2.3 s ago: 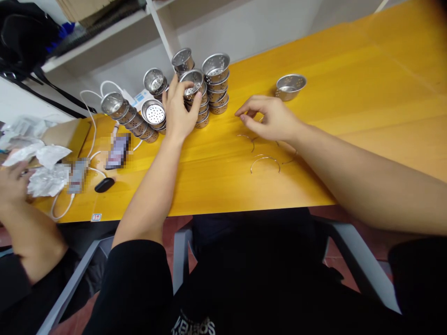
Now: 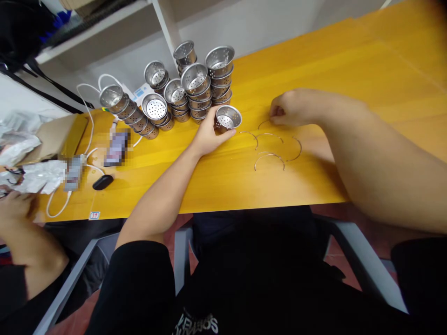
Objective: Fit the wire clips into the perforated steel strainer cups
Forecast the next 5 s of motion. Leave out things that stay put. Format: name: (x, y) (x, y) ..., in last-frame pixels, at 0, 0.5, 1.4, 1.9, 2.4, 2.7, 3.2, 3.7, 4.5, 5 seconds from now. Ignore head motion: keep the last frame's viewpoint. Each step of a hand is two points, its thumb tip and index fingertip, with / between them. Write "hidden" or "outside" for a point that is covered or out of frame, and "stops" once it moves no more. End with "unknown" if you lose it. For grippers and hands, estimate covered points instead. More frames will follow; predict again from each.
curved wire clip: (266, 121) (267, 128) (262, 111) (259, 102) (260, 102) (259, 104) (258, 105) (257, 105) (253, 104) (243, 108)
right hand: (277, 118)/(275, 122) (275, 129)/(277, 126) (268, 113)/(260, 113) (250, 107)/(254, 107) (259, 108)/(254, 105) (246, 114)/(253, 108) (245, 115)/(252, 108) (243, 114)/(253, 108) (240, 109)/(248, 107) (231, 114)/(241, 113)

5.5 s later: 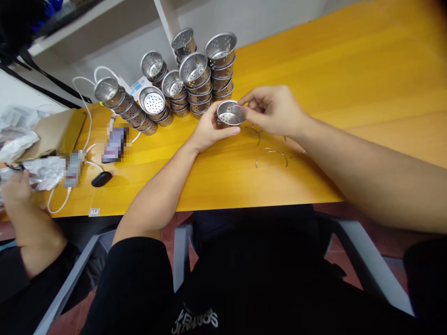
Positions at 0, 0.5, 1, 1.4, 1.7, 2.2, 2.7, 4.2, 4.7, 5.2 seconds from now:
left hand: (236, 133)/(233, 104) (236, 131)/(231, 105) (239, 132)/(231, 105) (239, 129)/(231, 104) (242, 138)/(233, 104) (241, 126)/(236, 115) (242, 135)/(235, 113) (238, 130)/(228, 99) (235, 130)/(229, 99) (238, 131)/(233, 105)
right hand: (228, 115)/(236, 112) (229, 116)/(240, 110) (230, 108)/(235, 110) (231, 109)/(235, 112) (226, 110)/(233, 110) (226, 118)/(236, 118) (230, 122)/(239, 118) (232, 131)/(229, 123) (232, 126)/(230, 118) (240, 106)/(241, 104)

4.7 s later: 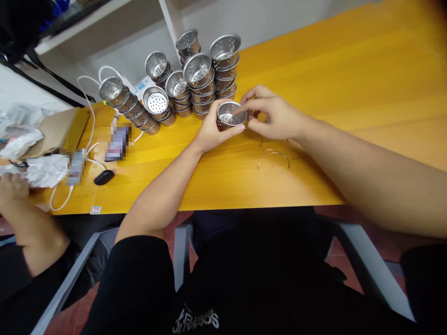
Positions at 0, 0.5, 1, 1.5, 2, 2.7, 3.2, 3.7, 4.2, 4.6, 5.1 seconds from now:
perforated steel strainer cup: (231, 115) (234, 118) (217, 100) (163, 65) (169, 75) (174, 78) stops
perforated steel strainer cup: (198, 70) (198, 70) (198, 70) (198, 70) (198, 70) (198, 70) (198, 70) (198, 70) (200, 160) (226, 117) (222, 111)
perforated steel strainer cup: hidden hidden hidden hidden hidden hidden (197, 135) (197, 135) (197, 135) (197, 135) (196, 118)
left hand: (238, 130)/(232, 100) (241, 132)/(236, 106) (225, 126)/(206, 77) (172, 76)/(165, 79) (180, 90)/(173, 83) (183, 89)/(170, 78) (208, 102)/(205, 96) (207, 100)/(204, 109) (204, 95)/(199, 114) (203, 120)/(202, 121) (200, 124)/(203, 119)
right hand: (235, 127)/(233, 118) (244, 106)/(245, 104) (244, 107)/(248, 106) (243, 110)/(244, 109) (242, 114)/(244, 112) (232, 122)/(229, 89) (218, 120)/(218, 110) (216, 162)/(206, 141) (210, 165)/(208, 160) (230, 128)/(231, 126) (229, 129)/(224, 120)

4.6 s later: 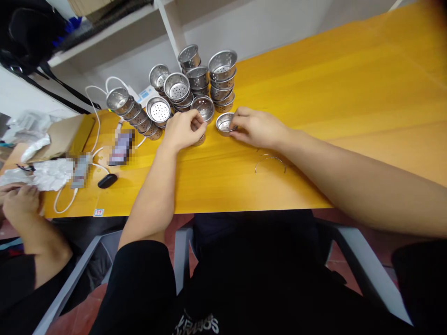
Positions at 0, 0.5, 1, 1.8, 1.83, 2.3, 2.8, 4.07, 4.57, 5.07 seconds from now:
perforated steel strainer cup: (226, 124) (221, 118) (221, 114) stops
perforated steel strainer cup: (188, 56) (188, 56) (188, 56) (192, 52) (192, 51) (207, 44) (229, 49) (227, 146) (225, 144) (222, 132)
stack of steel strainer cups: (189, 68) (189, 68) (189, 68) (189, 68) (189, 68) hidden hidden (213, 60) (285, 53) (307, 53)
perforated steel strainer cup: (200, 139) (197, 125) (194, 121) (192, 125) stops
left hand: (203, 127)/(203, 127) (200, 130)/(204, 125) (206, 108)/(198, 119) (185, 67)/(189, 60) (185, 66)/(190, 60) (206, 53)/(206, 48) (237, 66)/(229, 54) (225, 162)/(226, 127) (226, 160)/(227, 127) (224, 148)/(218, 118)
right hand: (229, 134)/(230, 132) (228, 135)/(223, 126) (230, 129)/(227, 124) (240, 110)/(237, 112) (241, 109)/(237, 111) (247, 95)/(245, 98) (246, 94)/(248, 99) (229, 76)/(222, 70) (288, 57)/(296, 50) (287, 100)/(290, 91)

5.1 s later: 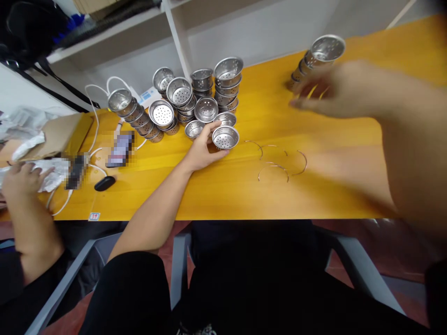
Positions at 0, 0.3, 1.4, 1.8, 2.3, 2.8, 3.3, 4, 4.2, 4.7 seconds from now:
perforated steel strainer cup: (225, 139) (225, 138) (216, 134) (218, 134) (221, 136) (225, 137) (227, 138) (223, 139) stops
curved wire clip: (276, 146) (274, 144) (248, 116) (246, 118) (236, 121) (231, 124) (230, 124) (230, 129) stops
left hand: (227, 155)/(221, 124) (227, 154)/(222, 125) (225, 152)/(217, 121) (223, 152)/(217, 121) (223, 154)/(222, 124) (225, 154)/(224, 125) (236, 158)/(226, 126) (233, 157)/(227, 129) stops
right hand: (291, 110)/(294, 101) (279, 149)/(281, 147) (248, 128)/(247, 121) (236, 126)/(245, 123) (230, 125)/(235, 127) (226, 130)/(229, 129) (225, 132)/(228, 129) (225, 143)/(233, 138) (223, 142)/(233, 138) (221, 146)/(228, 134)

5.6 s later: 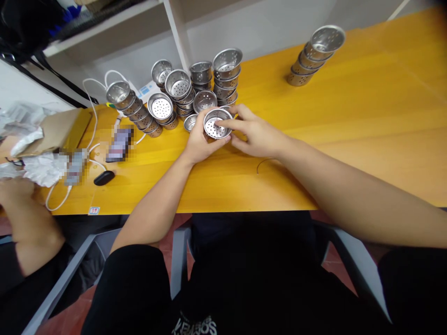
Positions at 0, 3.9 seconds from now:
perforated steel strainer cup: (217, 125) (204, 102)
left hand: (228, 143)/(218, 109) (213, 136)/(215, 127)
right hand: (224, 142)/(211, 128) (312, 72)/(329, 62)

